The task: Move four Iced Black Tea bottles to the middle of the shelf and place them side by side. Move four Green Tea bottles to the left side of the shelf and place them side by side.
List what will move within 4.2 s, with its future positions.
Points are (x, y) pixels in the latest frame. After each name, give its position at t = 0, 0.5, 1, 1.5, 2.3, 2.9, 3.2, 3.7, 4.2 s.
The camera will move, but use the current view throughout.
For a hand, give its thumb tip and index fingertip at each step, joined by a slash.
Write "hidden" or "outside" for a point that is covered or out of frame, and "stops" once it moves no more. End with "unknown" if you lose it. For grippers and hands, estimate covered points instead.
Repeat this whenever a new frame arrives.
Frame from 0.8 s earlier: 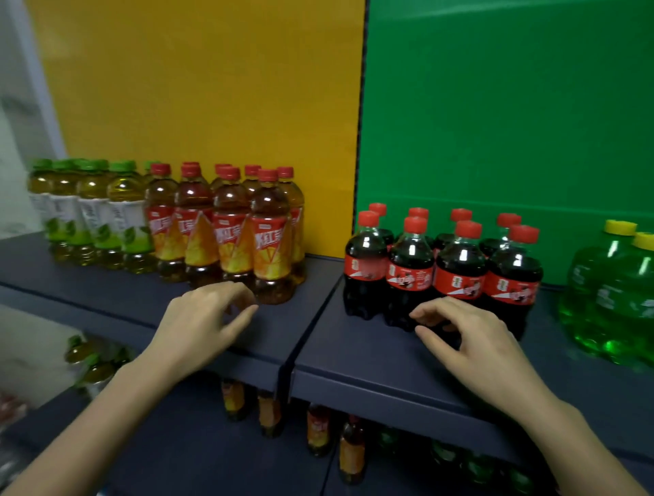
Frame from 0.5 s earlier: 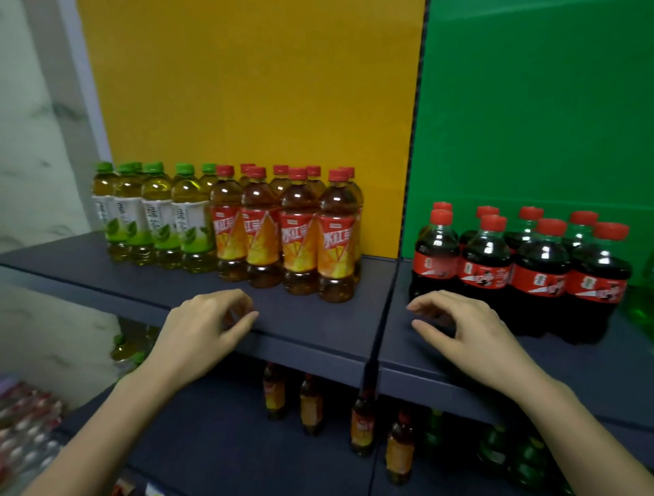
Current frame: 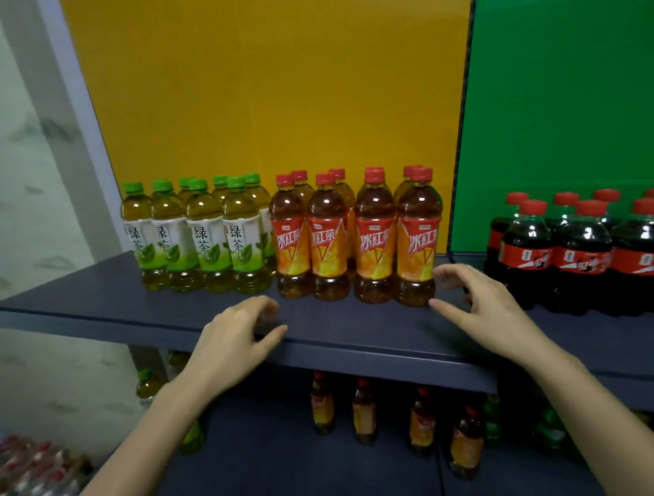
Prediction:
left hand: (288, 326)/(281, 306) (306, 268)/(277, 228) (312, 262)/(303, 230) (318, 262)/(305, 232) (222, 278)/(219, 276) (132, 277)/(124, 274) (137, 270)/(134, 251) (153, 266)/(169, 235) (155, 267)/(172, 234)
right hand: (427, 301)/(428, 270) (406, 261)/(435, 221) (383, 269)/(408, 231) (383, 268)/(408, 232) (358, 294)/(358, 283) (233, 279)/(242, 244) (223, 271)/(246, 234) (212, 260)/(247, 231) (220, 258)/(255, 231)

